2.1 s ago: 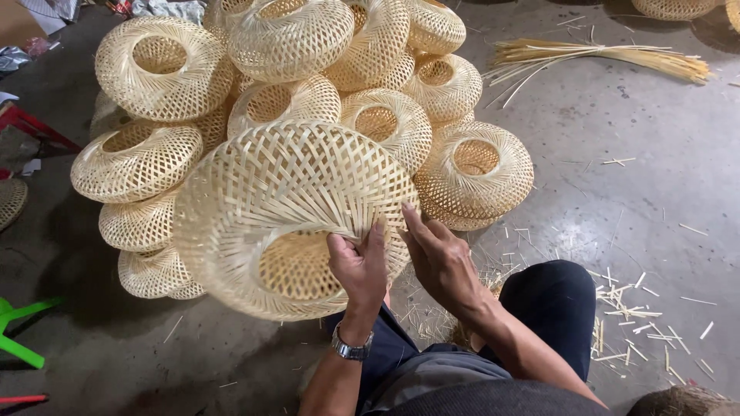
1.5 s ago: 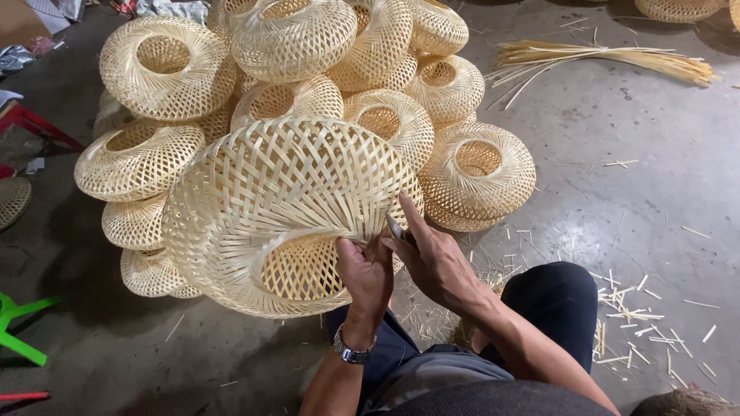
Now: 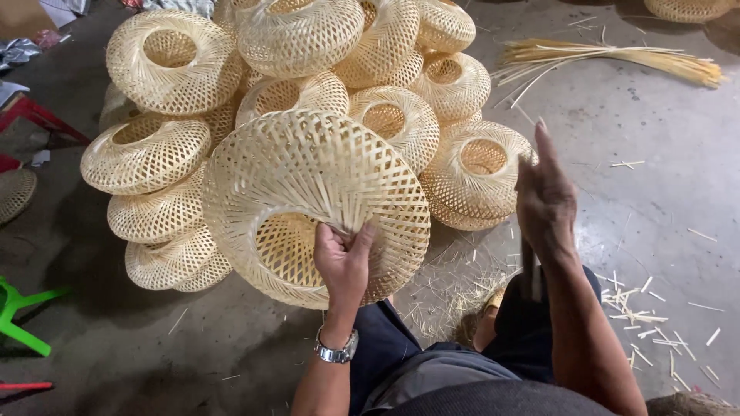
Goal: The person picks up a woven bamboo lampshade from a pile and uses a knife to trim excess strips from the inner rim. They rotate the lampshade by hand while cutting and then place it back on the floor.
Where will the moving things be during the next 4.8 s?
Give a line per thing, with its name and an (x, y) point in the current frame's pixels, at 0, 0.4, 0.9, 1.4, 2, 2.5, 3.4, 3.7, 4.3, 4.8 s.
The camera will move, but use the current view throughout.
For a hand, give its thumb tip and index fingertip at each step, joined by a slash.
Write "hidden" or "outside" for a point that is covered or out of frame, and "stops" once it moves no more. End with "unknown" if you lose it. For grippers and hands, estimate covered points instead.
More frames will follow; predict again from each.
woven bamboo lampshade: (316, 209) (318, 207) (323, 213) (287, 207) (341, 190) (338, 191) (377, 186) (385, 190) (395, 204) (423, 197)
long-handled knife: (528, 248) (418, 232) hidden hidden (435, 227) hidden hidden hidden (569, 256) hidden
left hand: (371, 225)/(356, 223) (373, 224)/(357, 236) (382, 228)/(368, 238) (356, 218)/(341, 215) (349, 214)/(334, 202) (347, 215)/(332, 203) (342, 187)/(342, 172) (338, 188)/(338, 175) (347, 179)/(357, 170) (371, 153)/(386, 159)
right hand: (514, 169)/(531, 130) (412, 243)/(427, 193) (413, 235)/(414, 200) (452, 236)/(456, 209) (430, 241)/(448, 192) (429, 235)/(431, 189) (457, 239)/(458, 206) (459, 245)/(459, 192) (453, 255)/(429, 224) (461, 232)/(460, 204)

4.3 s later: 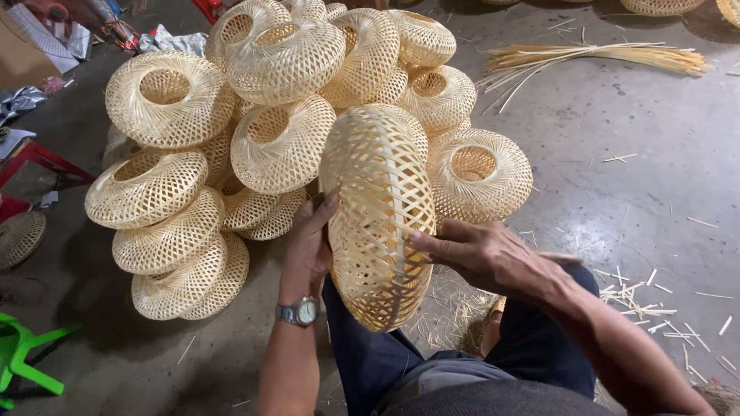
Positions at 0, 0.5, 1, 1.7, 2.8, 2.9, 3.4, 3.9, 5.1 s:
woven bamboo lampshade: (377, 217) (403, 209) (400, 207) (394, 209) (381, 188) (381, 188) (376, 181) (353, 174) (317, 196)
long-handled knife: (541, 255) hidden hidden (448, 238) (539, 290) (521, 315) (498, 316) (452, 279) (428, 282)
left hand: (331, 198)/(341, 188) (352, 171)/(368, 176) (355, 176)/(368, 171) (349, 183)/(361, 178) (332, 177)/(347, 164) (322, 178)/(343, 160) (326, 185)/(341, 174) (347, 200)/(344, 184) (315, 233)/(312, 221)
right hand: (433, 263)/(407, 235) (440, 240)/(433, 213) (452, 228)/(443, 193) (449, 254)/(446, 197) (538, 210)/(523, 204) (510, 245)/(503, 255) (468, 276)/(462, 270) (427, 226)/(417, 216) (383, 240)/(393, 206)

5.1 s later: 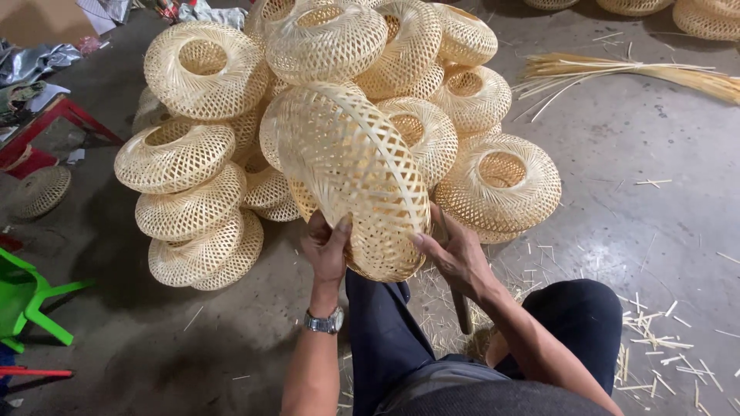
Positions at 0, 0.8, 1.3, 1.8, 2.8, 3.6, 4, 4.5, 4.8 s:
woven bamboo lampshade: (351, 183) (348, 193) (327, 185) (291, 204) (357, 197) (338, 206) (347, 205) (322, 192) (294, 178)
long-handled knife: (454, 282) (466, 291) (476, 298) (466, 294) (451, 228) (480, 293) (522, 278) (444, 226) (443, 224)
left hand: (345, 220)/(343, 207) (365, 231)/(351, 221) (386, 248)/(361, 257) (400, 256)/(372, 258) (381, 240)/(367, 220) (397, 247)/(376, 261) (388, 246)/(364, 259) (395, 250)/(371, 258) (400, 248)/(370, 258)
right hand: (414, 234)/(426, 201) (469, 232)/(466, 206) (441, 231)/(445, 184) (435, 220)/(436, 189) (449, 243)/(448, 189) (444, 219)/(451, 185) (501, 206)/(507, 170) (434, 238)/(445, 189) (432, 234)/(439, 185)

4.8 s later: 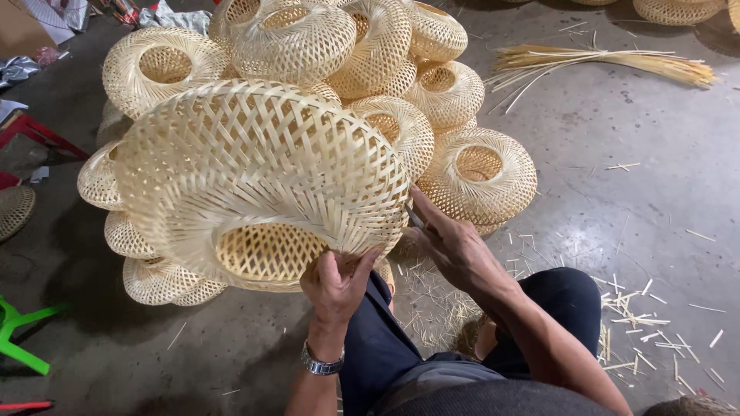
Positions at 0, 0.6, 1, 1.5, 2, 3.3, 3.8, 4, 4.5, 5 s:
woven bamboo lampshade: (264, 185) (323, 207) (296, 205) (269, 204) (315, 215) (298, 195) (313, 207) (316, 207) (322, 209) (325, 199)
long-handled knife: (419, 222) (413, 222) (410, 222) (405, 222) hidden (451, 290) (479, 284) (480, 298) (484, 299) (489, 299)
left hand: (377, 249)/(347, 261) (375, 250)/(355, 248) (371, 246)/(348, 255) (378, 249)/(346, 254) (373, 249)/(345, 257) (367, 248)/(347, 249) (341, 244)/(326, 242) (342, 245)/(328, 240) (349, 249)/(333, 239) (342, 254)/(328, 234)
right hand: (408, 233)/(413, 183) (421, 238)/(416, 205) (419, 234)/(418, 201) (396, 236)/(406, 186) (409, 236)/(403, 204) (407, 228)/(413, 188) (461, 210)/(461, 185) (435, 225)/(438, 197) (391, 244)/(382, 201) (440, 218)/(443, 185)

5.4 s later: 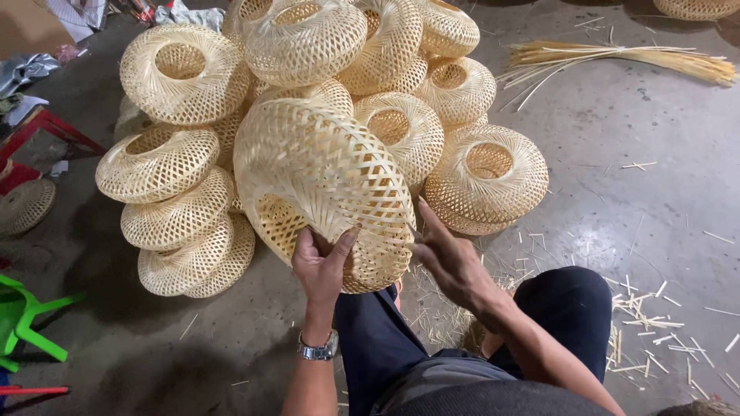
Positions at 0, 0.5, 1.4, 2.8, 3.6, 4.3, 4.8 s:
woven bamboo lampshade: (325, 195) (326, 204) (326, 208) (332, 205) (333, 197) (339, 201) (352, 204)
long-handled knife: (486, 291) (473, 284) (480, 284) (476, 265) (421, 226) (466, 249) (494, 262)
left hand: (352, 236)/(338, 229) (355, 233)/(340, 243) (354, 235)/(340, 242) (352, 233)/(340, 229) (351, 236)/(337, 226) (350, 240)/(337, 227) (337, 237)/(329, 216)
right hand: (416, 244)/(423, 201) (441, 214)/(443, 185) (452, 212)/(454, 186) (486, 195)/(483, 171) (415, 239)/(425, 187) (411, 234)/(408, 190) (475, 194)/(475, 169)

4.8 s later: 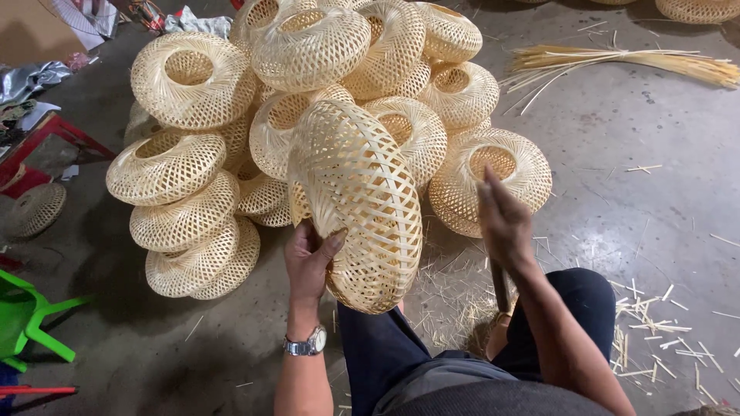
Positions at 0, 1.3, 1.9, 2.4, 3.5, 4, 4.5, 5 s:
woven bamboo lampshade: (355, 206) (345, 189) (336, 195) (285, 176) (341, 165) (340, 137) (393, 138) (372, 129)
long-handled knife: (496, 263) (414, 239) (433, 261) (450, 280) (480, 318) (482, 297) (469, 273) (496, 294)
left hand: (339, 238)/(332, 217) (344, 234)/(333, 218) (345, 239)/(335, 226) (364, 246)/(333, 263) (326, 171)/(322, 195) (362, 177)/(352, 177) (396, 153)/(381, 142) (404, 168)/(379, 162)
right hand: (477, 196)/(476, 171) (413, 256)/(417, 198) (428, 225)/(422, 190) (406, 235)/(414, 180) (471, 255)/(452, 255) (465, 237)/(456, 254) (450, 229)/(449, 229) (487, 242)/(474, 254)

